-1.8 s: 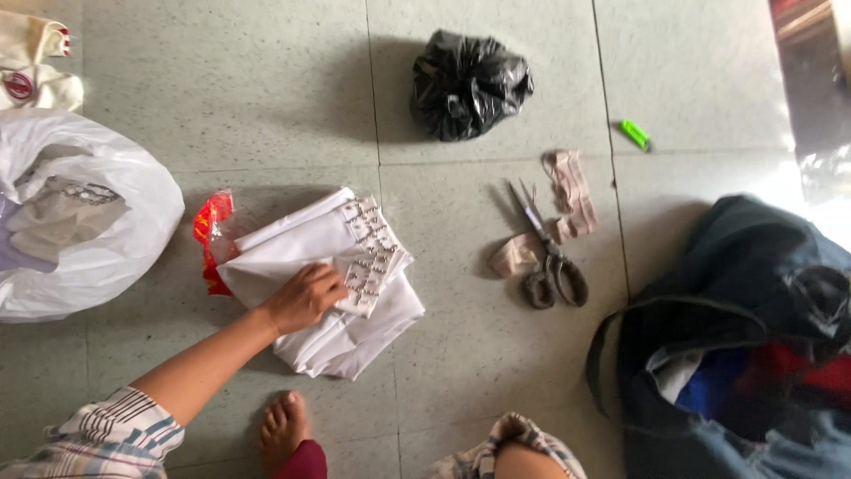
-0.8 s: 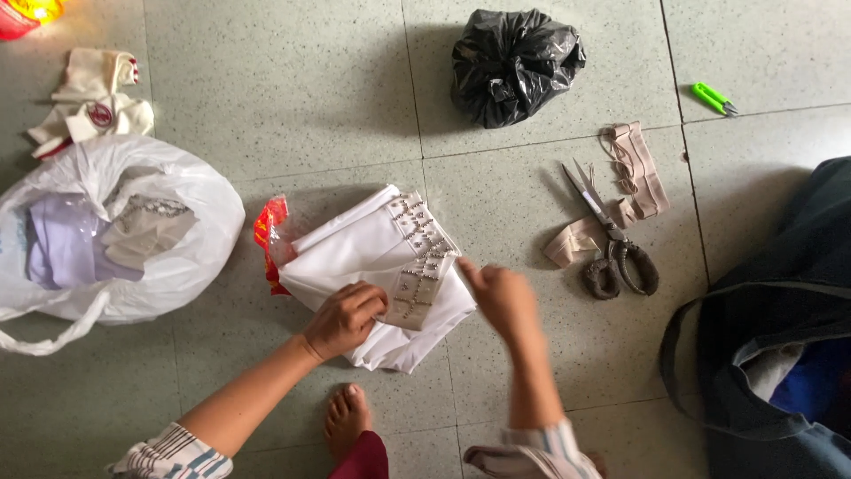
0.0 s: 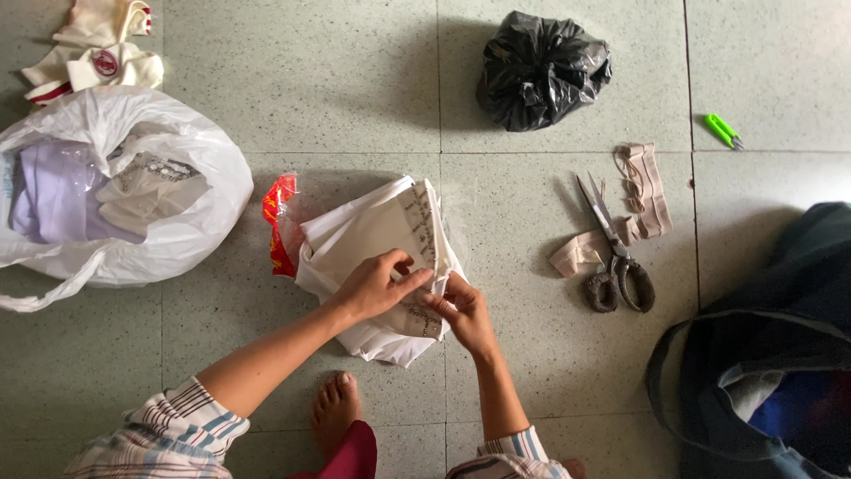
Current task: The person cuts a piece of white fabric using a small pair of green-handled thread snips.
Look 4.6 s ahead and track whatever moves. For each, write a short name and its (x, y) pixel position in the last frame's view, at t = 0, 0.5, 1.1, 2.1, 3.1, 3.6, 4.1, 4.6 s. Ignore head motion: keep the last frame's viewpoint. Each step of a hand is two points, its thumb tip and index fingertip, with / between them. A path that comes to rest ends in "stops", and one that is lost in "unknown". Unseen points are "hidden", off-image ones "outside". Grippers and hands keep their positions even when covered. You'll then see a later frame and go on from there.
white fabric with beaded trim: (383, 246) (393, 268) (394, 270) (387, 252) (385, 247) (382, 253) stops
left hand: (431, 277)/(413, 271) (399, 279)/(385, 284) (333, 271)/(329, 248) (413, 296)/(417, 283) (404, 291)/(407, 290) (405, 301)/(408, 283) (403, 284)/(388, 302) (398, 281)/(381, 303)
right hand: (415, 297)/(417, 287) (410, 310)/(409, 317) (461, 286)/(471, 295) (454, 298)/(445, 278) (414, 281)/(417, 286) (404, 286)/(419, 279) (403, 297)/(411, 279) (402, 302)/(414, 282)

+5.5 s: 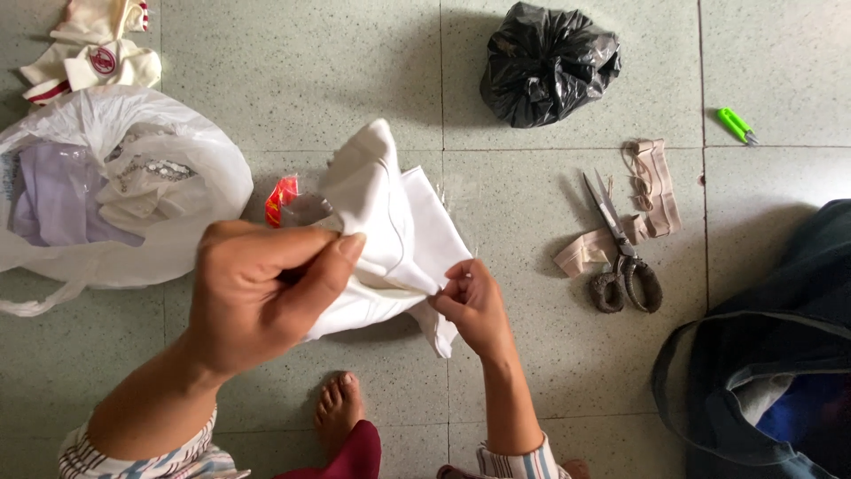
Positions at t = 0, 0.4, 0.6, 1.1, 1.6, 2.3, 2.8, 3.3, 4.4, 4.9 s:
white fabric with beaded trim: (386, 246) (405, 263) (398, 226) (392, 258) (400, 255) (418, 254) (417, 272) (409, 258) (399, 245) (397, 248)
left hand: (356, 245)/(311, 307) (405, 235)/(392, 267) (425, 259)/(435, 249) (392, 429)/(380, 388) (345, 378)/(337, 380) (491, 342)/(484, 303) (384, 218)/(412, 234) (374, 257)/(371, 247) (341, 247)/(346, 233) (393, 299)/(387, 260)
right hand: (433, 299)/(448, 283) (435, 282)/(455, 253) (439, 262)/(441, 256) (476, 256)/(473, 260) (463, 232)/(464, 238) (489, 232)/(499, 233) (461, 289)/(462, 280) (486, 300)/(487, 305) (648, 217)/(656, 209) (757, 222)/(831, 188)

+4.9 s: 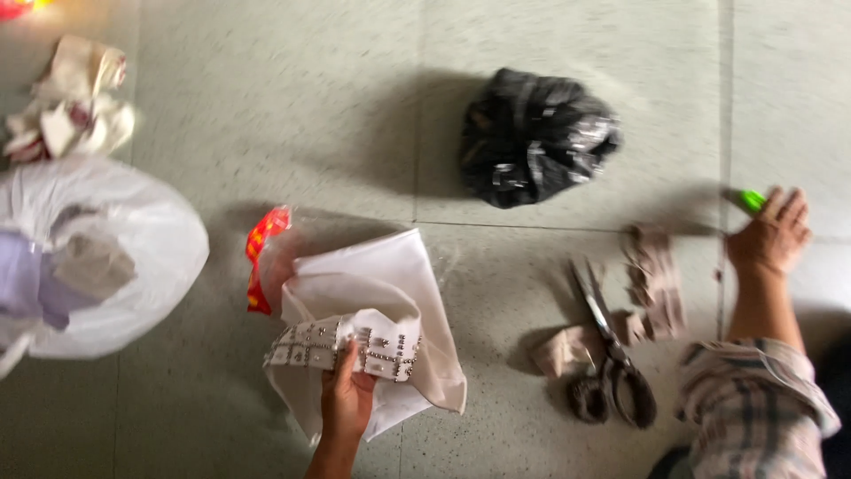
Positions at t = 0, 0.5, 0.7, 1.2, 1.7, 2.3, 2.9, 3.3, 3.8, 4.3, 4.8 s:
white fabric with beaded trim: (366, 326) (372, 314) (379, 304) (359, 310) (373, 307) (391, 302) (378, 317) (374, 307) (376, 301) (372, 309) (384, 309)
green thread snips: (753, 201) (786, 219) (634, 286) (542, 306) (497, 342) (489, 321) (527, 327) (474, 337) (481, 309) (509, 317) (479, 374)
left hand: (371, 378)/(356, 343) (385, 369)/(375, 334) (395, 351)/(389, 351) (326, 333)/(341, 319) (354, 338)/(354, 321) (353, 338)/(359, 330) (361, 351)/(343, 332) (341, 341)/(324, 328) (372, 343)/(367, 331) (395, 356)/(396, 349) (427, 383)/(420, 350)
right hand: (719, 229)/(781, 186) (781, 210)/(796, 209) (649, 283)/(639, 277) (555, 303)/(524, 285) (463, 353)/(479, 355) (481, 319)/(482, 310) (493, 326)/(491, 316) (448, 344)/(446, 317) (455, 313)/(451, 297) (484, 333)/(478, 315) (434, 405)/(439, 347)

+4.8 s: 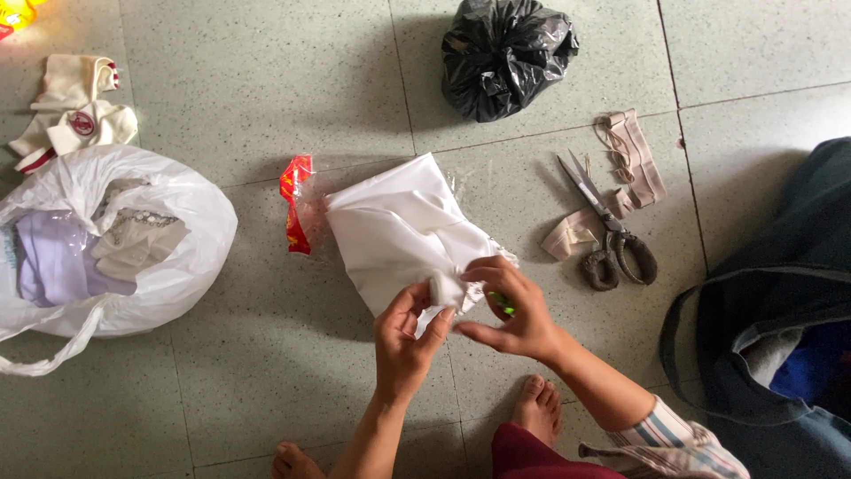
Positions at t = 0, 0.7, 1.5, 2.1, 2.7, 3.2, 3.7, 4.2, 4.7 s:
green thread snips: (503, 305) (513, 254) (488, 290) (471, 300) (466, 293) (487, 291) (478, 325) (479, 320) (488, 320)
left hand: (452, 313)/(445, 284) (447, 295)/(447, 292) (443, 290)/(446, 282) (439, 288)/(437, 288) (446, 290)/(448, 291) (436, 290)/(435, 290) (437, 288)/(433, 290) (445, 292)/(443, 292) (446, 294)/(450, 296)
right hand: (457, 334)/(464, 280) (482, 265)/(484, 267) (455, 298)/(453, 297) (464, 308)/(464, 280) (470, 304)/(468, 282) (483, 294)/(478, 275) (464, 301)/(453, 320) (467, 294)/(462, 319) (472, 295)/(461, 314)

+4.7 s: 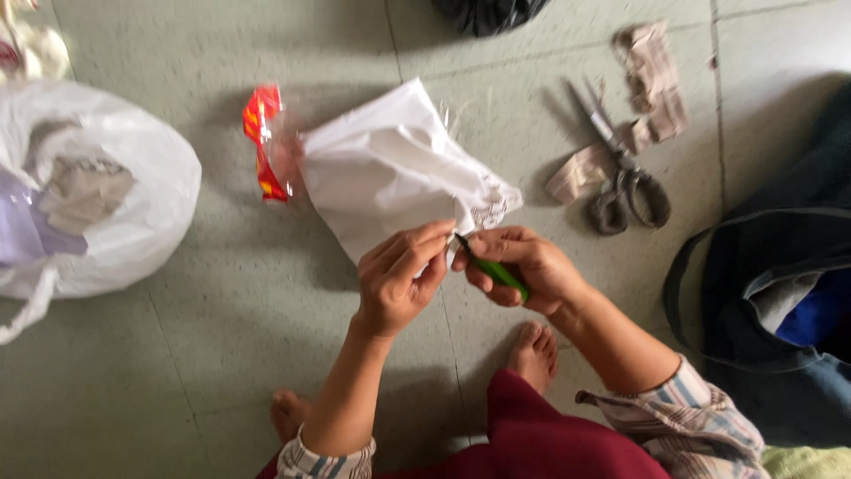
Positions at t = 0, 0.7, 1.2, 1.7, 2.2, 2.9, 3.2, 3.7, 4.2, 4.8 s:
green thread snips: (493, 269) (499, 270) (500, 237) (508, 234) (514, 219) (511, 223) (508, 231) (470, 245) (465, 245) (475, 232)
left hand: (446, 242)/(452, 244) (449, 238)/(447, 240) (489, 330)/(443, 270) unknown
right hand: (476, 241)/(464, 262) (478, 248)/(473, 260) (468, 243)/(475, 248) (476, 239)/(478, 241) (485, 219)/(484, 232) (482, 225)/(484, 234) (478, 230)/(481, 224) (466, 251)/(462, 221) (461, 249)/(452, 221) (462, 244)/(445, 221)

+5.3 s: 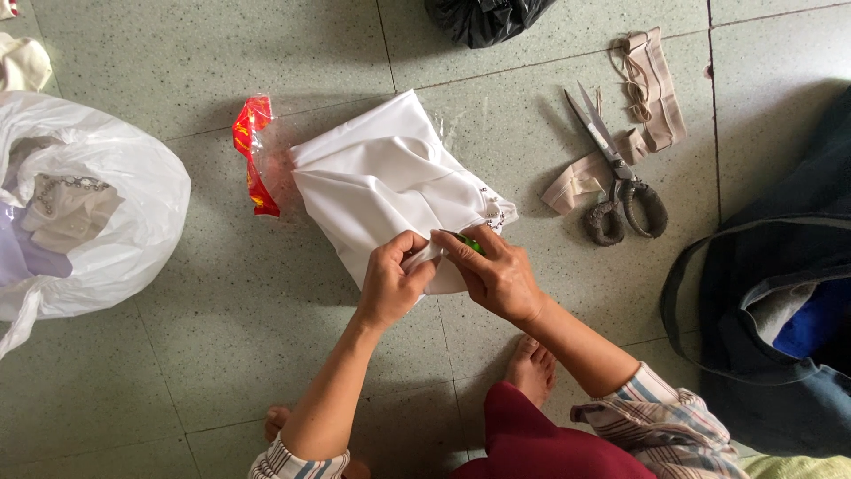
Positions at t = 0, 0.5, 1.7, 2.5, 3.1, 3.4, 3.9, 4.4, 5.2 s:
green thread snips: (468, 243) (472, 261) (472, 260) (459, 254) (472, 261) (456, 259) (460, 260) (473, 266) (456, 255)

